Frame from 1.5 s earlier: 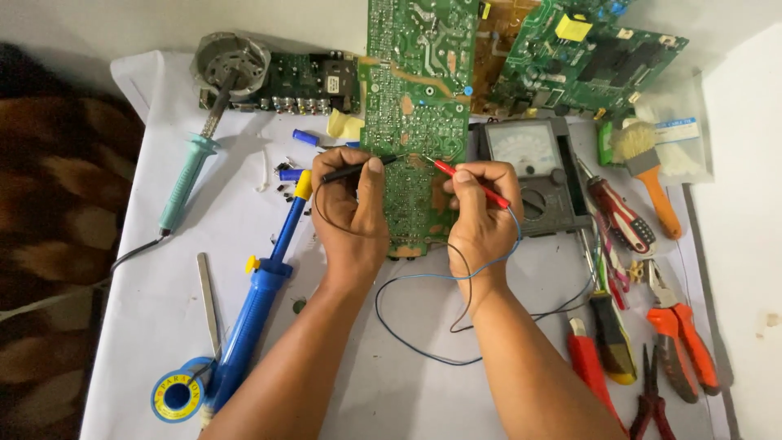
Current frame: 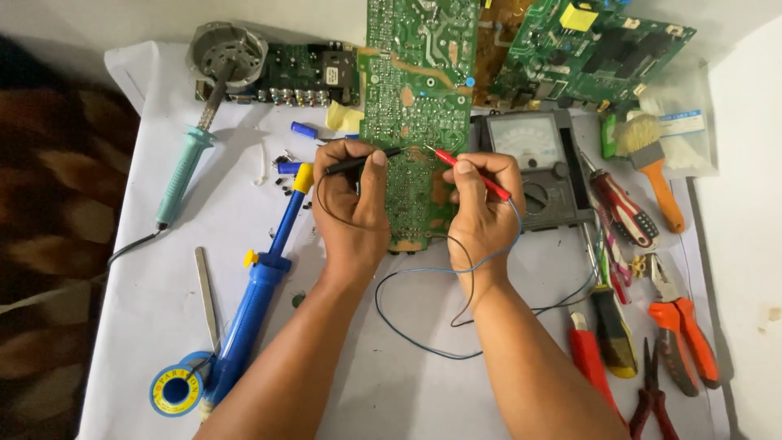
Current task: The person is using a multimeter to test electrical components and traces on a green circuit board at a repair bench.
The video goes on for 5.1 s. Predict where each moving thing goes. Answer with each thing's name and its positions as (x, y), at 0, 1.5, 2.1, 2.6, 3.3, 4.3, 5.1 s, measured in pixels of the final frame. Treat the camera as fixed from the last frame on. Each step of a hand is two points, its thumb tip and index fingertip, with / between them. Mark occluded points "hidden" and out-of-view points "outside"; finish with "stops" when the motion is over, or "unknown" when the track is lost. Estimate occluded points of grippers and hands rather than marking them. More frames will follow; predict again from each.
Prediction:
left hand: (369, 152)/(361, 157) (361, 151)/(353, 153) (366, 148)/(367, 138) (371, 147)/(369, 140) (372, 147)/(369, 142) (376, 146)/(376, 135) (378, 147)/(379, 131)
right hand: (462, 162)/(460, 161) (460, 161)/(460, 159) (447, 163)/(445, 153) (453, 164)/(455, 156) stops

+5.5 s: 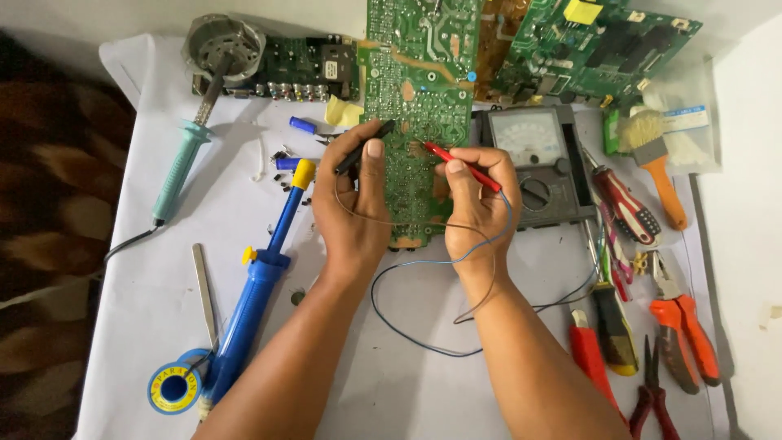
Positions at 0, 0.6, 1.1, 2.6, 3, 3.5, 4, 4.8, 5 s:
right hand: (453, 158)/(453, 152) (453, 157)/(453, 152) (452, 157)/(451, 153) (443, 157)/(444, 141) (452, 159)/(451, 143) (449, 155)/(448, 137) stops

